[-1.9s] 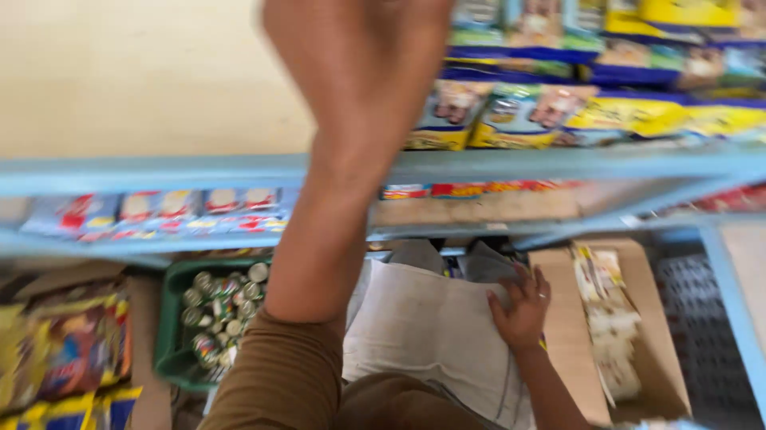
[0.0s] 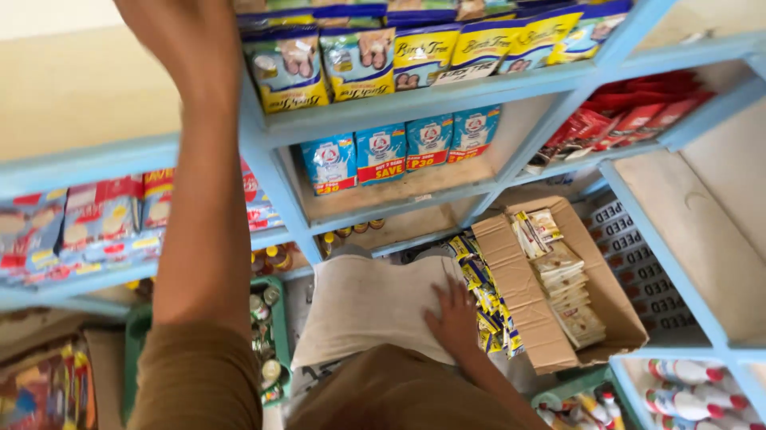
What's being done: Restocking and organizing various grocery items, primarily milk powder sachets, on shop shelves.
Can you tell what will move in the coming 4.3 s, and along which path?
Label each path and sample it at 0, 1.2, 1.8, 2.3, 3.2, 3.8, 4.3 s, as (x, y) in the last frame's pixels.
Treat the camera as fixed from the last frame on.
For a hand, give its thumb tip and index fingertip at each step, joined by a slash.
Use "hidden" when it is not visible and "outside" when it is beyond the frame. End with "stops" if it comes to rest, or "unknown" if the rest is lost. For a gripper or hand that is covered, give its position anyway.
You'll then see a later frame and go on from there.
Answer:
yellow Birch Tree milk sachet strip: hidden hidden hidden (452, 321) (478, 236) (423, 287) (430, 343)
right hand: (425, 309)/(437, 283) (430, 321)/(438, 296) (464, 268)/(458, 267) (458, 314)/(459, 323) (481, 291)/(486, 287) (431, 276)/(429, 262) (419, 342)/(429, 335)

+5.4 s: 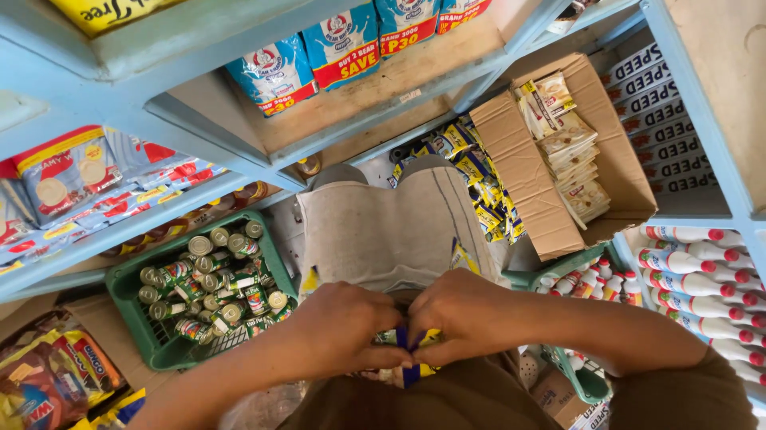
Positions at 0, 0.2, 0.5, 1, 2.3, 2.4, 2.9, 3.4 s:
yellow Birch Tree milk sachet strip: (421, 356) (422, 357) (484, 300) (471, 215) (379, 239) (377, 238) (384, 265) (380, 296)
yellow Birch Tree milk sachet pair: hidden hidden (304, 279) (348, 281) (357, 338) stops
left hand: (406, 363)/(388, 343) (398, 375)/(385, 355) (359, 352)/(345, 342) (394, 249)/(385, 222) (382, 266)/(370, 251) (383, 269)/(377, 253) (392, 292)/(378, 273) (385, 300)/(375, 299)
right hand: (423, 365)/(422, 351) (423, 374)/(430, 356) (467, 341)/(472, 329) (483, 180)/(479, 179) (395, 282)/(412, 244) (402, 271)/(418, 239) (403, 272)/(412, 267) (397, 289)/(404, 288)

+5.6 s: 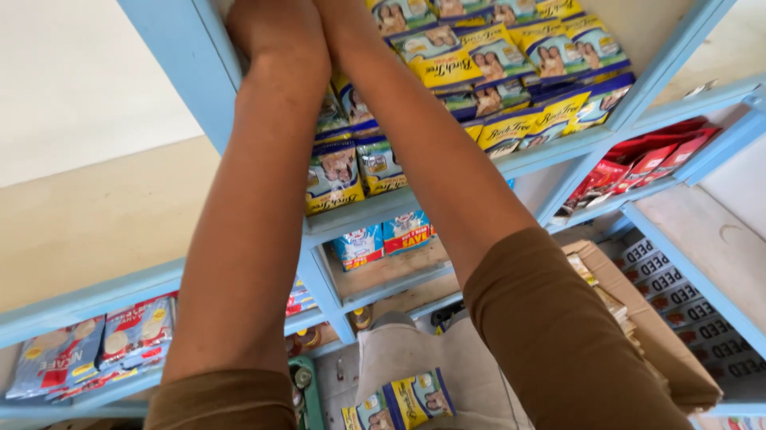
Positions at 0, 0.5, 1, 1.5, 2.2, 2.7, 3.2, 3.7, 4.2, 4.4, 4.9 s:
yellow Birch Tree milk sachet strip: hidden hidden (276, 38) (284, 70) stops
yellow Birch Tree milk sachet pair: (399, 404) (399, 404) (399, 404) (399, 404) (406, 410) (439, 372) (437, 331) (447, 324) (512, 319) (512, 322) (521, 399)
left hand: (330, 81)/(330, 74) (301, 29)/(298, 32) (305, 47)/(291, 52) (390, 249)/(400, 205) (400, 411)/(391, 385) (430, 380)/(424, 377) (433, 351)/(433, 342) (444, 342)/(419, 320) (475, 324)/(477, 307) (491, 339)/(496, 325) (507, 427)/(470, 397)

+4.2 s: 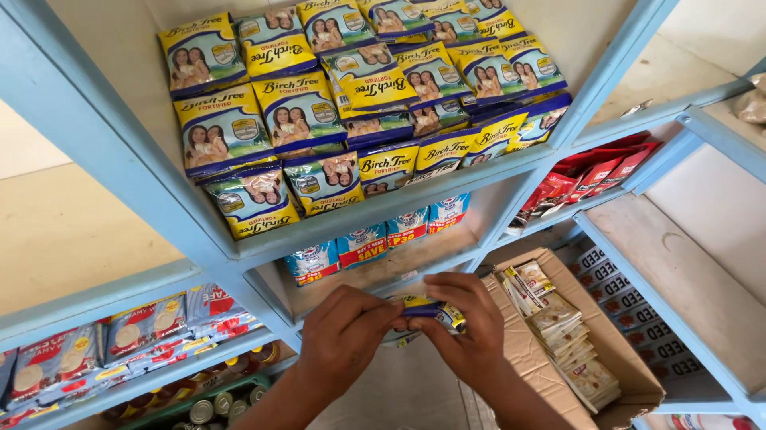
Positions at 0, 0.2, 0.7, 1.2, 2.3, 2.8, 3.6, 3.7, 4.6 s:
yellow Birch Tree milk sachet pair: (425, 313) (413, 316) (421, 393) (425, 279) outside outside (500, 4) (500, 4) (463, 4)
left hand: (396, 320)/(394, 303) (402, 334)/(403, 320) (413, 421)/(376, 395) (397, 242)/(384, 240) (482, 10)/outside (482, 23)/(474, 10) (526, 118)/(539, 102) (510, 144)/(525, 130) (426, 158)/(443, 139)
right hand: (413, 320)/(433, 300) (426, 327)/(430, 319) (443, 402)/(456, 370) (441, 313)/(451, 272) (512, 12)/outside (498, 30)/(489, 13) (543, 74)/(528, 44) (532, 66)/(518, 38) (479, 17)/outside

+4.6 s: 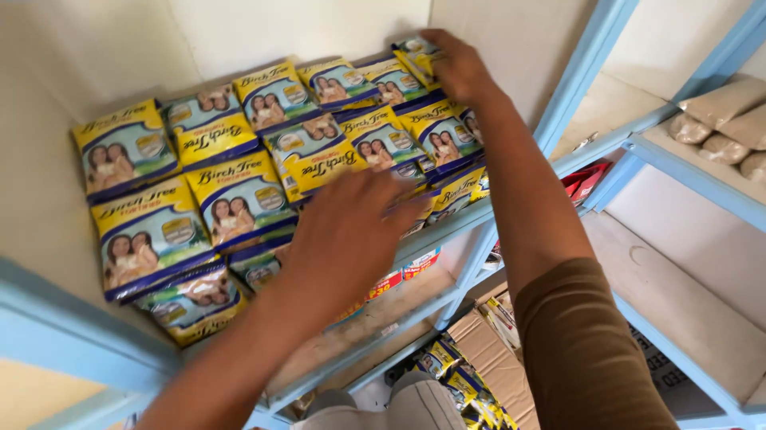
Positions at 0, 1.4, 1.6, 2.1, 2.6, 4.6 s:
yellow Birch Tree milk sachet strip: hidden (481, 404) (481, 404) (465, 373) (482, 380) outside
left hand: (400, 233)/(416, 210) (475, 427)/(478, 419) (474, 415)/(480, 406) (472, 406)/(480, 398) (474, 408)/(481, 400) unknown
right hand: (436, 66)/(422, 35) (485, 426)/(480, 424) (457, 419)/(454, 416) (448, 397)/(452, 392) (493, 386)/(494, 381) outside

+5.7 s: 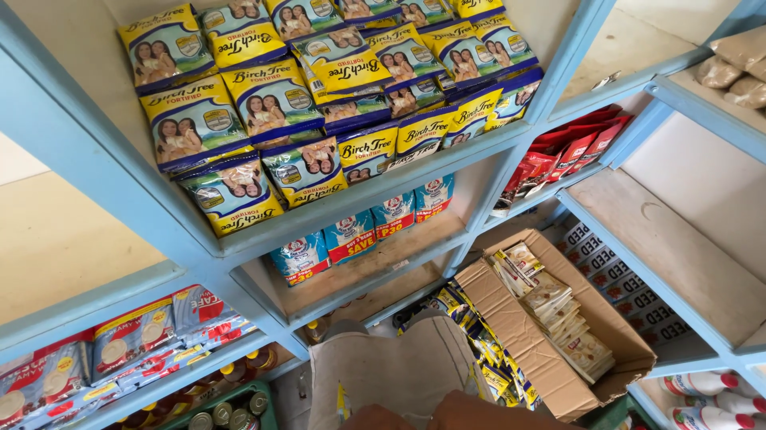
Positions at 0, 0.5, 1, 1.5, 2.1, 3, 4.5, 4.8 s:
yellow Birch Tree milk sachet strip: hidden hidden (499, 408) (480, 352) (422, 328) (383, 321) (384, 351) (385, 333)

